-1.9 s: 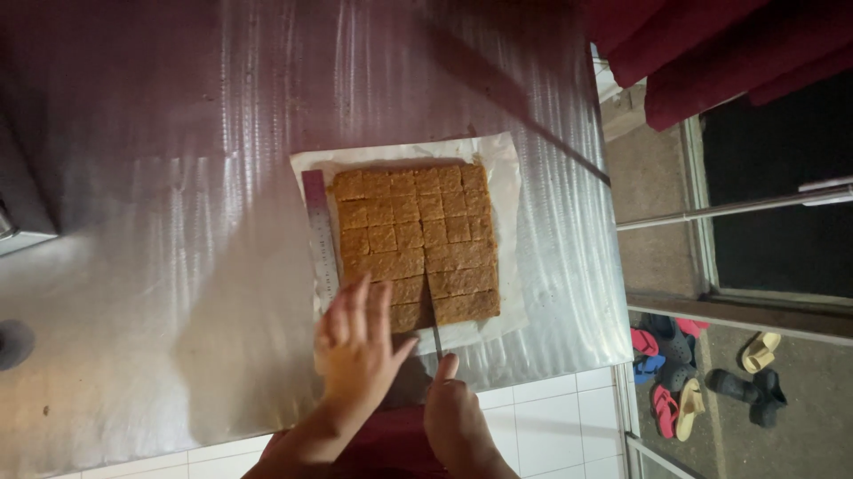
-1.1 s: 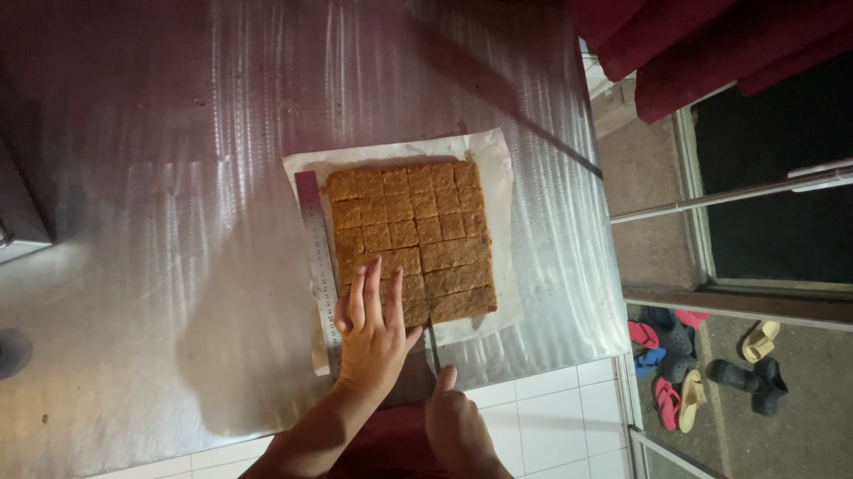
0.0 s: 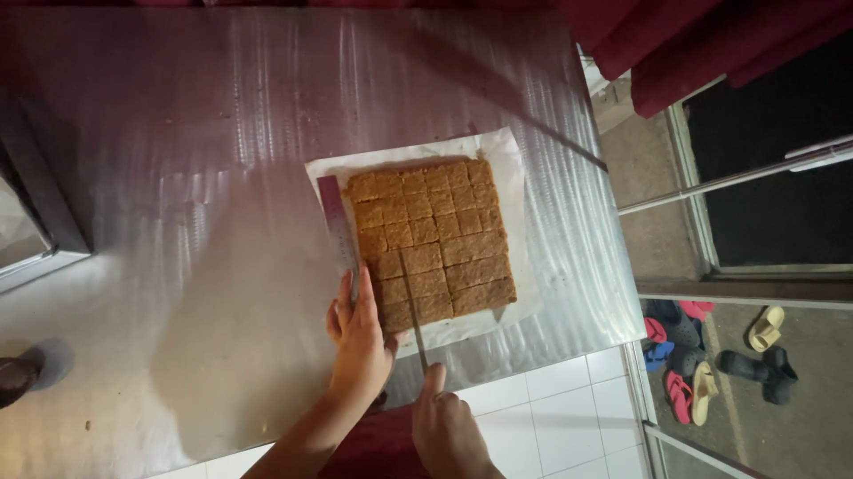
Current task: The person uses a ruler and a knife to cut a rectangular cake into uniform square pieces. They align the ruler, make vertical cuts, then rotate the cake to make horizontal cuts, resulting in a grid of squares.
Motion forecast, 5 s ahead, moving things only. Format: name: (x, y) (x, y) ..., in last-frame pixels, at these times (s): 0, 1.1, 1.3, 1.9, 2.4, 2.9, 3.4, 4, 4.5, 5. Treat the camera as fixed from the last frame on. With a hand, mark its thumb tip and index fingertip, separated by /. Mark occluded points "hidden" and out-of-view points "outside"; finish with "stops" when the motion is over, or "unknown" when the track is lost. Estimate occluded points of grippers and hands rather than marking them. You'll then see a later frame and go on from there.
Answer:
left hand: (404, 338)/(360, 271) (396, 334)/(361, 284) (391, 333)/(360, 285) (389, 333)/(360, 284) (392, 333)/(361, 284) (391, 333)/(357, 281) (384, 333)/(354, 282) (383, 334)/(359, 284) (386, 334)/(360, 283) (402, 331)/(359, 280)
right hand: (431, 406)/(439, 378) (421, 395)/(431, 384) (423, 397)/(432, 385) (424, 395)/(432, 383) stops

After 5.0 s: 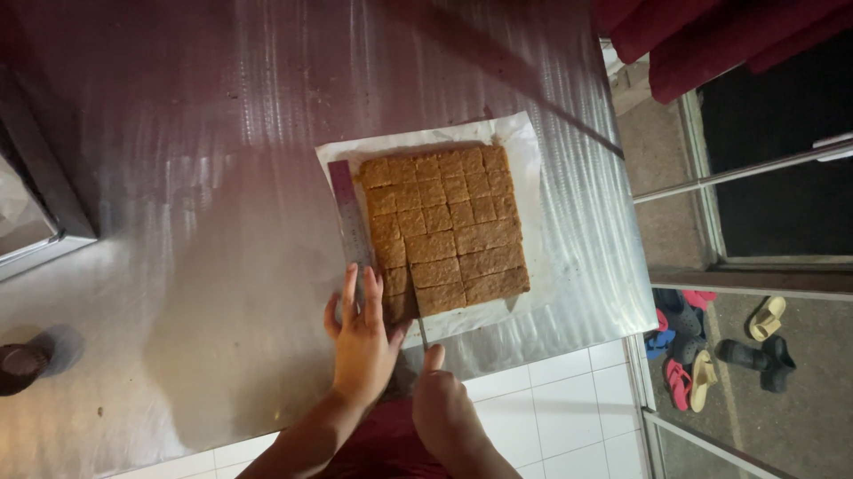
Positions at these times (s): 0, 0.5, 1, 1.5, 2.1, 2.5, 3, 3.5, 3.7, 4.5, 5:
long knife with black handle: (421, 322) (421, 326) (433, 372) (493, 391) (507, 345) (490, 353) (450, 333) (444, 329) (444, 329) (445, 326) (445, 320)
left hand: (409, 323)/(366, 270) (407, 323)/(366, 270) (409, 319)/(366, 269) (422, 328)/(374, 265) (429, 324)/(376, 261) (421, 337)/(368, 284) (417, 340)/(371, 285) (415, 342)/(371, 288) (416, 343)/(371, 288) (427, 326)/(376, 265) (437, 320)/(383, 257)
right hand: (428, 382)/(436, 362) (432, 375)/(436, 370) (446, 419)/(450, 413) (534, 470)/(533, 451) (518, 394)/(519, 387) (493, 404)/(496, 391) (453, 394)/(463, 368) (452, 393)/(461, 367) (452, 393)/(460, 371) (458, 389)/(464, 371) (461, 382)/(465, 359)

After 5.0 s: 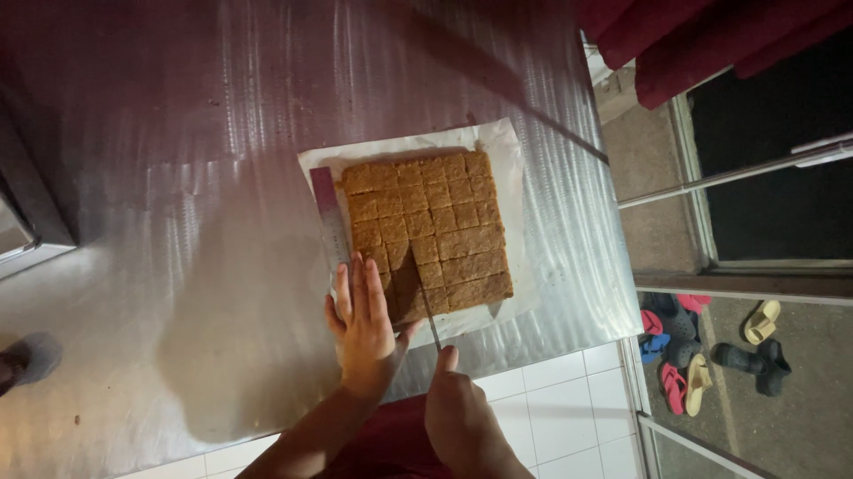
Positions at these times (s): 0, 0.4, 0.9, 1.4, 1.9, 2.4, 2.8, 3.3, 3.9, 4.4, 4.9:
long knife with black handle: (432, 323) (432, 327) (433, 330) (429, 332) (436, 359) (448, 399) (493, 340) (478, 316) stops
left hand: (423, 323)/(368, 262) (423, 324)/(373, 260) (422, 321)/(371, 260) (417, 324)/(379, 256) (419, 321)/(378, 257) (423, 318)/(376, 257) (446, 329)/(412, 253) (453, 322)/(407, 254) (453, 316)/(415, 250) (464, 308)/(424, 249) (464, 312)/(429, 245)
right hand: (447, 385)/(452, 362) (448, 391)/(449, 374) (448, 384)/(448, 372) (436, 372)/(442, 365) (441, 402)/(451, 392) (477, 449)/(479, 442) (502, 412)/(514, 399) (480, 382)/(499, 371) (474, 375)/(490, 363) (486, 369)/(494, 343) (475, 373)/(489, 357)

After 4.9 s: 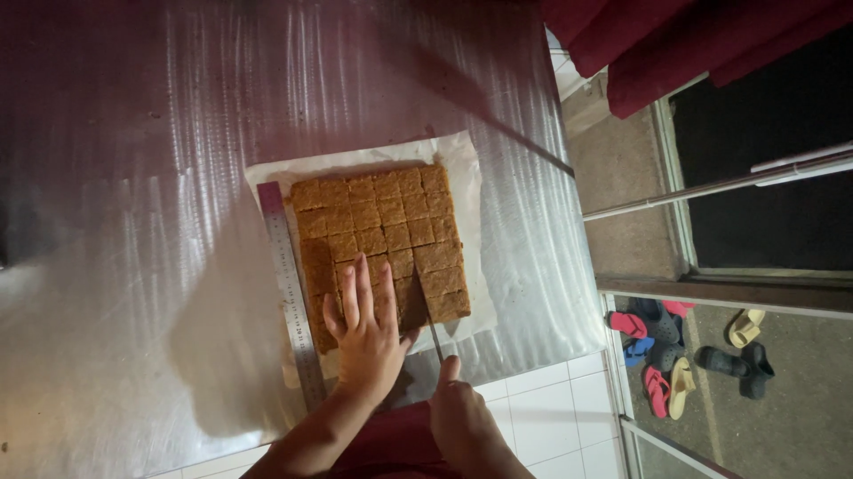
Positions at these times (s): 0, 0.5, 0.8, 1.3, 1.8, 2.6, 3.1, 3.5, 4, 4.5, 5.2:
long knife with black handle: (435, 335) (431, 340) (435, 361) (458, 413) (479, 330) (481, 339) (463, 341) (458, 335) (460, 331) (461, 325) (453, 328)
left hand: (423, 332)/(383, 266) (421, 335)/(392, 264) (425, 332)/(390, 264) (432, 330)/(395, 264) (442, 339)/(414, 266) (443, 329)/(403, 263) (440, 332)/(415, 263) (439, 339)/(416, 264) (443, 339)/(411, 268) (444, 339)/(412, 270) (450, 325)/(425, 261)
right hand: (433, 395)/(449, 378) (438, 387)/(446, 374) (437, 407)/(450, 399) (480, 464)/(482, 463) (490, 400)/(499, 394) (495, 408)/(502, 390) (479, 414)/(489, 400) (475, 400)/(485, 384) (458, 397)/(478, 378) (458, 393)/(480, 362) (460, 380)/(468, 361)

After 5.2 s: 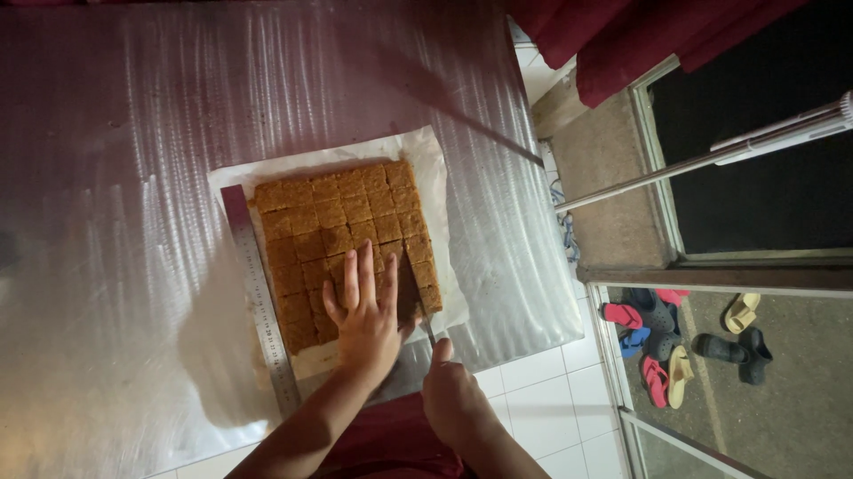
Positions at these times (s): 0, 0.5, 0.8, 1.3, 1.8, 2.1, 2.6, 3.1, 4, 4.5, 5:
long knife with black handle: (428, 322) (427, 326) (431, 335) (442, 375) (488, 371) (469, 312) (477, 305) (492, 280) (464, 206) (439, 202) (421, 201)
steel ruler: (261, 298) (261, 298) (261, 298) (261, 298) (261, 298) (261, 298) (261, 298) (261, 298) (269, 293) (256, 294) (224, 281)
brown cake slab on parchment paper: (346, 251) (346, 251) (346, 251) (346, 251) (346, 251) (346, 251) (346, 251) (346, 251) (354, 239) (344, 240) (319, 239)
left hand: (424, 318)/(390, 255) (420, 328)/(392, 253) (420, 325)/(388, 254) (422, 319)/(387, 252) (437, 336)/(403, 252) (449, 314)/(411, 245) (432, 309)/(373, 253) (269, 292)/(215, 274) (244, 265)/(236, 266) (246, 247)/(236, 243) (211, 229)/(210, 245)
right hand: (436, 373)/(444, 354) (435, 370)/(442, 352) (438, 377)/(449, 359) (440, 423)/(461, 409) (494, 408)/(503, 387) (489, 365)/(493, 340) (503, 363)/(510, 358) (515, 332)/(516, 327) (447, 230)/(457, 227) (433, 225)/(441, 226) (412, 233)/(413, 240)

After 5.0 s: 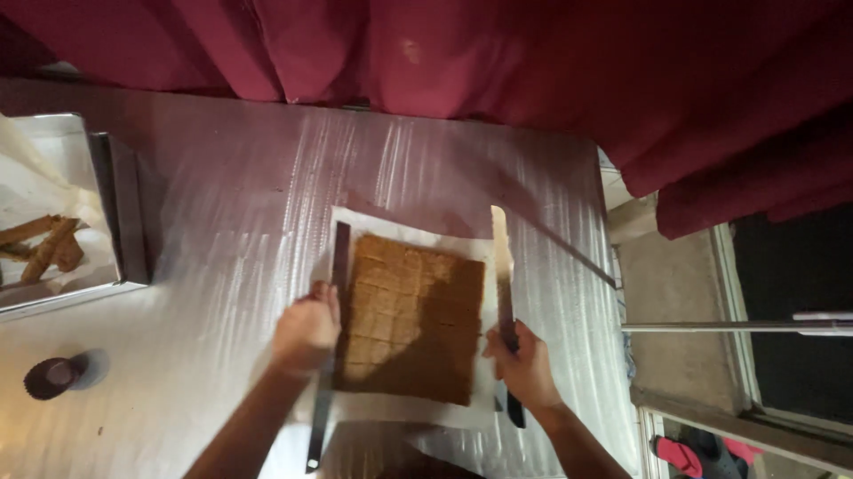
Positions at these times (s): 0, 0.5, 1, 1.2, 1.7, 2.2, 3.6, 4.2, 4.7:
long knife with black handle: (505, 306) (372, 260) (382, 268) (409, 230) (383, 202) (370, 190) (407, 187) stops
steel ruler: (331, 335) (199, 247) (205, 227) (204, 229) (198, 237) (181, 228) (122, 256) outside outside
brown cake slab on parchment paper: (412, 318) (284, 257) (293, 253) (296, 253) (290, 251) (279, 247) (249, 231) (261, 236) (262, 237)
metal baking pan with parchment and cake trimmings: (40, 210) (40, 210) (40, 210) (40, 210) (40, 210) (40, 210) (40, 210) outside (7, 227)
left hand: (331, 289)/(323, 301) (214, 207)/(204, 228) (206, 206)/(205, 214) (211, 205)/(203, 221) (324, 392)/(316, 355) (164, 243)/(160, 213) (110, 307)/(106, 286) outside outside
right hand: (491, 333)/(491, 338) (357, 283)/(363, 285) (369, 285)/(381, 285) (421, 249)/(427, 238) (399, 216)/(396, 197) (383, 215)/(387, 191) (395, 214)/(413, 196) (387, 202)/(406, 195) (387, 205)/(405, 197)

